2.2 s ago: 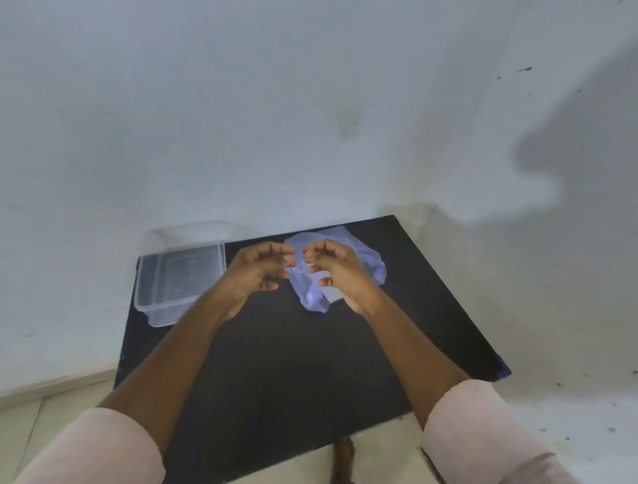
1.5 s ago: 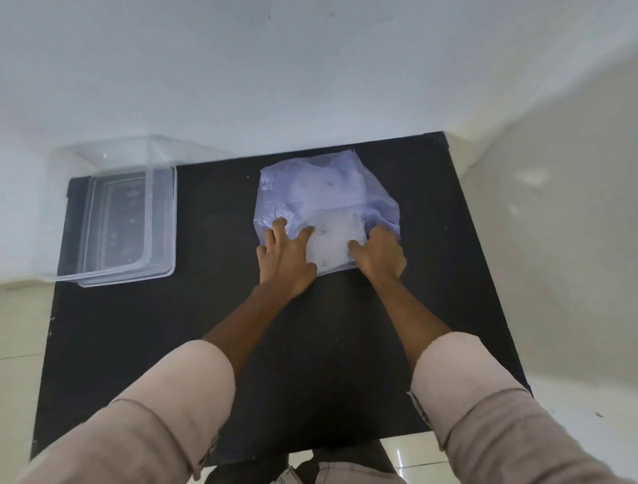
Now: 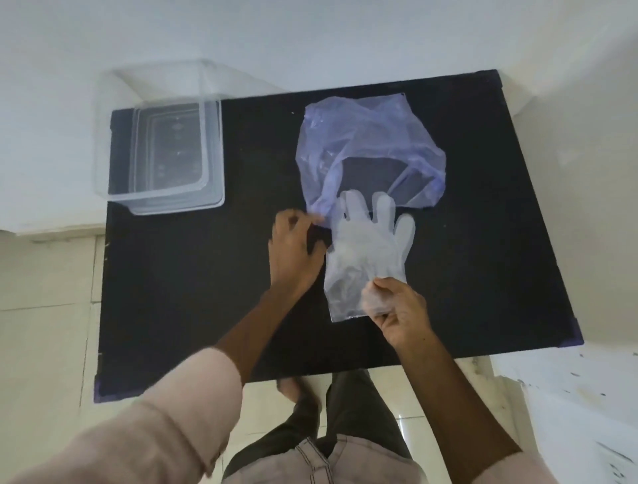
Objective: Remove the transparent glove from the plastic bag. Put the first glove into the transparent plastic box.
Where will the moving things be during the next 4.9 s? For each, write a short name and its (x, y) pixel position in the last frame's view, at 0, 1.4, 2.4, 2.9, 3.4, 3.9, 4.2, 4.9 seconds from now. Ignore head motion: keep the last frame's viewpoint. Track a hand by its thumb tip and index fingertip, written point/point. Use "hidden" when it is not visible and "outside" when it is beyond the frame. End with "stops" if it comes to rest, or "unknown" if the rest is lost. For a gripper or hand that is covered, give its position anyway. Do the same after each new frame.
transparent plastic glove: (367, 257) (287, 318) (289, 313) (290, 313) (291, 313) (288, 314) (287, 315) (282, 307)
transparent plastic glove: (367, 257) (259, 340) (250, 353) stops
left hand: (319, 246)/(319, 223) (224, 301)/(218, 285) (249, 365)/(252, 363) (235, 358)/(243, 355) (236, 369)/(248, 368) (241, 366)/(251, 357) (252, 359)/(259, 363) (245, 340)/(254, 350)
right hand: (372, 282)/(377, 279) (301, 325)/(326, 302) (269, 394)/(277, 358) (262, 389)/(277, 359) (266, 373)/(280, 364) (270, 371)/(281, 363) (261, 376)/(277, 362) (268, 349)/(279, 343)

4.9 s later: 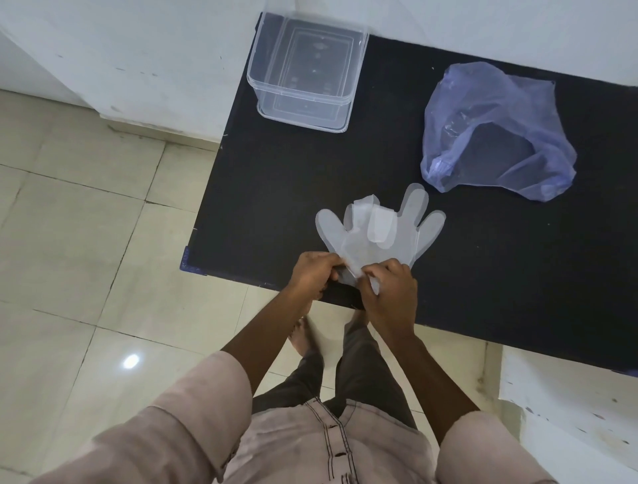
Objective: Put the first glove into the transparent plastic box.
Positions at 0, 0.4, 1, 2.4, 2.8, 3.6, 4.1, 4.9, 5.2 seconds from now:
transparent plastic glove: (377, 242) (378, 240) (381, 229) (457, 133) (463, 131) (481, 80) (528, 40) (529, 12) outside
left hand: (339, 257)/(345, 269) (340, 276)/(342, 261) (373, 317)/(361, 273) (379, 296)/(375, 263) (450, 101)/(447, 28) outside outside outside outside
right hand: (359, 272)/(366, 272) (371, 263)/(373, 266) (385, 237)/(387, 239) (501, 76)/(492, 99) (499, 52)/(497, 67) (565, 40)/(575, 35) outside outside outside

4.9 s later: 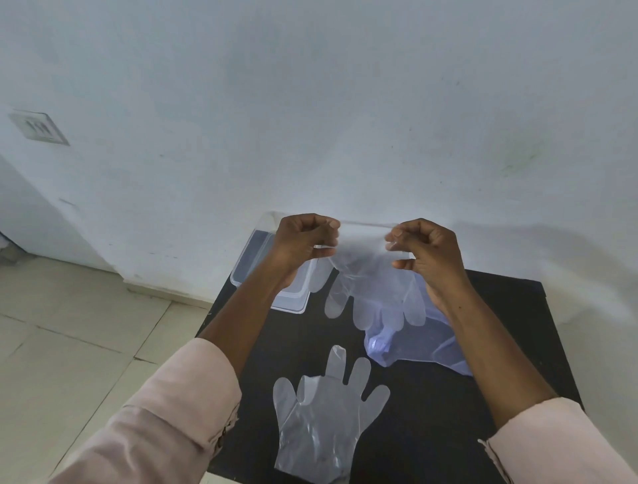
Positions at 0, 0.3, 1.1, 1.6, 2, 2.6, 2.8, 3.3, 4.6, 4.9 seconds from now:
transparent plastic glove: (371, 274) (342, 260) (273, 232) (262, 163) (271, 226) (279, 251) (281, 261) stops
left hand: (337, 224)/(339, 229) (314, 214)/(315, 218) (261, 185)/(262, 182) (249, 136)/(250, 139) (259, 235)/(257, 240) (269, 269)/(270, 269) (261, 283)/(268, 281) (269, 283)/(282, 271) (271, 291)/(280, 279) (271, 292)/(281, 279)
right hand: (396, 234)/(393, 233) (369, 225)/(366, 224) (300, 191)/(297, 190) (294, 151)/(291, 149) (285, 244)/(283, 246) (278, 268)/(280, 263) (284, 283)/(283, 279) (285, 256)/(290, 249) (295, 246)/(293, 255) (295, 234)/(290, 237)

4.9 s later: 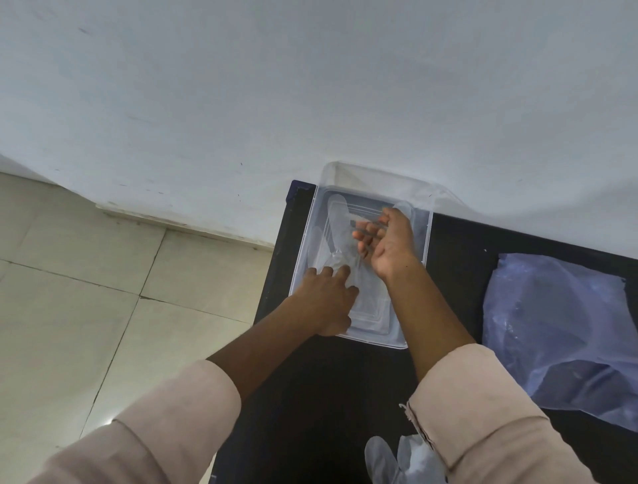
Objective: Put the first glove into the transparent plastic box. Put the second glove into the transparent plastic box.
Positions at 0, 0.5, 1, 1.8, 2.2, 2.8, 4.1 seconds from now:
transparent plastic glove: (357, 267) (360, 268) (363, 280) stops
transparent plastic glove: (411, 464) (411, 464) (411, 464) (411, 464) (427, 465) outside outside
left hand: (350, 317)/(356, 283) (349, 314)/(353, 284) (403, 259)/(410, 252) outside outside outside outside
right hand: (381, 211)/(372, 218) (391, 200)/(383, 204) (432, 253)/(429, 247) outside outside outside outside

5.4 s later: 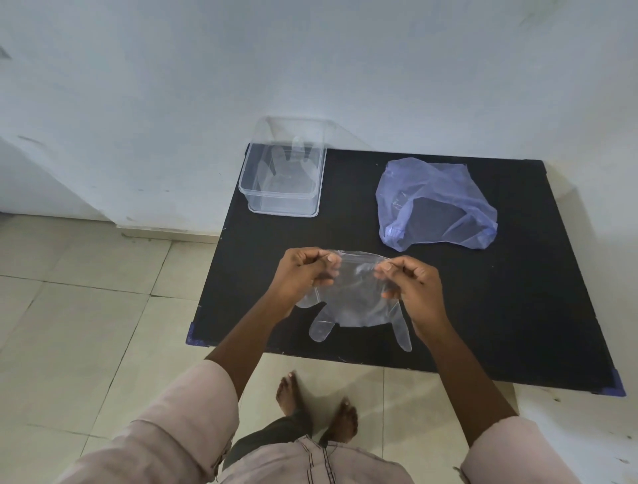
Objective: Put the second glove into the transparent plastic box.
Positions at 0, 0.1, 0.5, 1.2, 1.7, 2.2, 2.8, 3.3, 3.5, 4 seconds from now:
transparent plastic glove: (357, 294) (356, 295) (334, 264) (281, 123) (256, 44) (279, 107) (282, 150) (283, 160) (284, 159) (284, 165)
left hand: (334, 256)/(338, 261) (331, 253)/(336, 258) (309, 220)/(315, 224) (264, 78)/(269, 81) (247, 25)/(253, 27) (268, 136)/(270, 145) (277, 174)/(273, 179) (270, 192)/(274, 189) (274, 191)/(278, 188) (277, 195)/(280, 193)
right hand: (386, 264)/(379, 267) (384, 261)/(377, 264) (363, 220)/(355, 225) (310, 86)/(306, 76) (295, 30)/(289, 32) (289, 138)/(288, 142) (291, 176)/(290, 171) (292, 187)/(292, 190) (286, 167)/(283, 169) (288, 161)/(286, 146)

